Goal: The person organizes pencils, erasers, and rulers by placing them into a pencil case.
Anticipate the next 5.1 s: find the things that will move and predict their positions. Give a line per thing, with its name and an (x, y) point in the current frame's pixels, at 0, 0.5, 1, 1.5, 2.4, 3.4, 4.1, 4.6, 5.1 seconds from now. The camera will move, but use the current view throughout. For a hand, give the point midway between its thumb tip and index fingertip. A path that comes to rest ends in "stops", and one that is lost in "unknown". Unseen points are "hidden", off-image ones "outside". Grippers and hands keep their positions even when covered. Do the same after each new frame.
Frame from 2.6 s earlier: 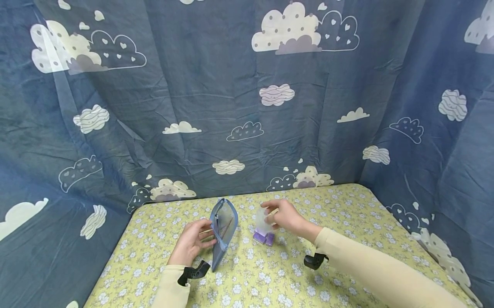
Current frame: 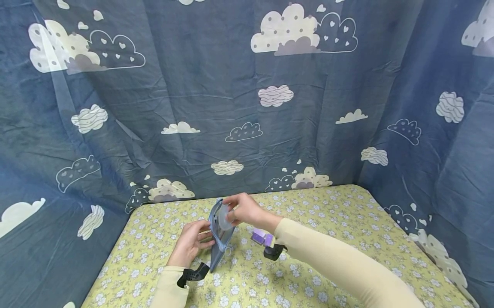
right hand: (232, 210) (233, 211) (237, 209) (244, 211) (261, 219) (267, 230) (264, 230) (265, 234) (265, 235)

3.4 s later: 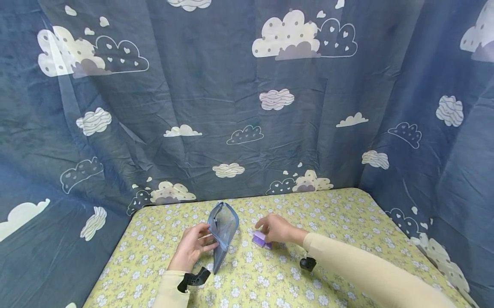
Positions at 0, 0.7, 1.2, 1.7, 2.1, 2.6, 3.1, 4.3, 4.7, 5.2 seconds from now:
pale lilac eraser: (259, 235) (258, 234) (259, 236) (260, 236) (260, 235) (260, 229) (259, 224) (236, 213) (228, 216) (224, 219)
right hand: (268, 233) (265, 232) (266, 236) (266, 237) (267, 236) (268, 229) (266, 223) (245, 212) (238, 214) (233, 217)

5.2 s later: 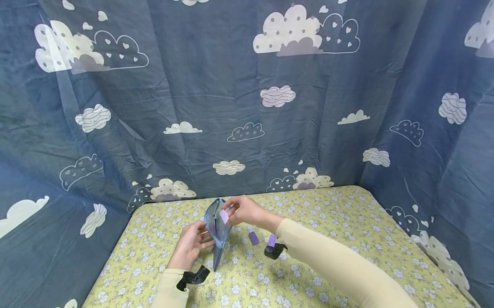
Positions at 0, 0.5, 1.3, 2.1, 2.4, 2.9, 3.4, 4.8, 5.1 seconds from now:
pale lilac eraser: (225, 216) (219, 234) stops
right hand: (234, 215) (231, 215) (240, 211) (254, 223) (259, 228) (259, 235) (260, 237) (261, 236) (263, 232)

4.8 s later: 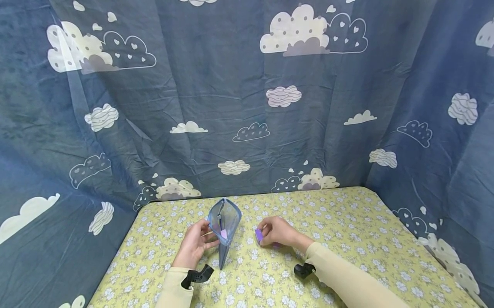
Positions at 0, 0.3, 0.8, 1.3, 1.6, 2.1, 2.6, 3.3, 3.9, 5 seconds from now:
dark purple eraser: (259, 235) (261, 232) (261, 230) (259, 223) (257, 222) (252, 217) (246, 211) (234, 205) (228, 208) (221, 227)
right hand: (266, 236) (267, 232) (268, 230) (267, 224) (265, 221) (261, 216) (254, 209) (243, 204) (237, 208) (247, 205)

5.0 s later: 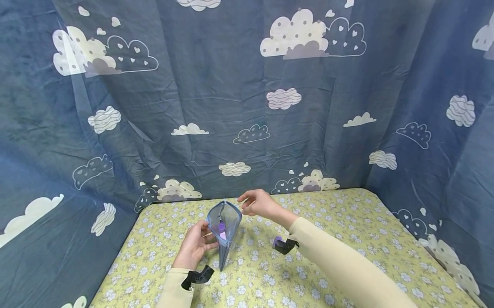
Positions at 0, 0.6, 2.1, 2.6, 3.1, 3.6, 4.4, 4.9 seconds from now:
right hand: (247, 206) (257, 212) (278, 241) (282, 244) (282, 244) (282, 244) (281, 238) (278, 235)

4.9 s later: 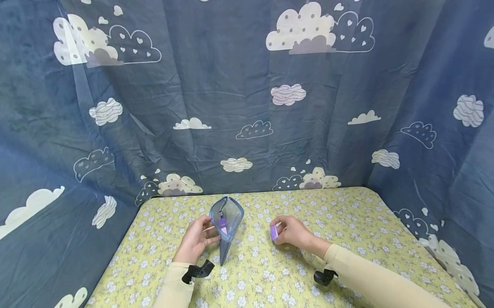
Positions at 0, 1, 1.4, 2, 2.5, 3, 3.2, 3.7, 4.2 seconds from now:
purple eraser: (274, 233) (266, 226) (260, 220) (250, 215) (244, 212) (238, 213) (237, 215) (233, 217) (229, 220)
right hand: (279, 232) (272, 225) (266, 220) (256, 214) (252, 212) (245, 212) (244, 214) (240, 215) (237, 218)

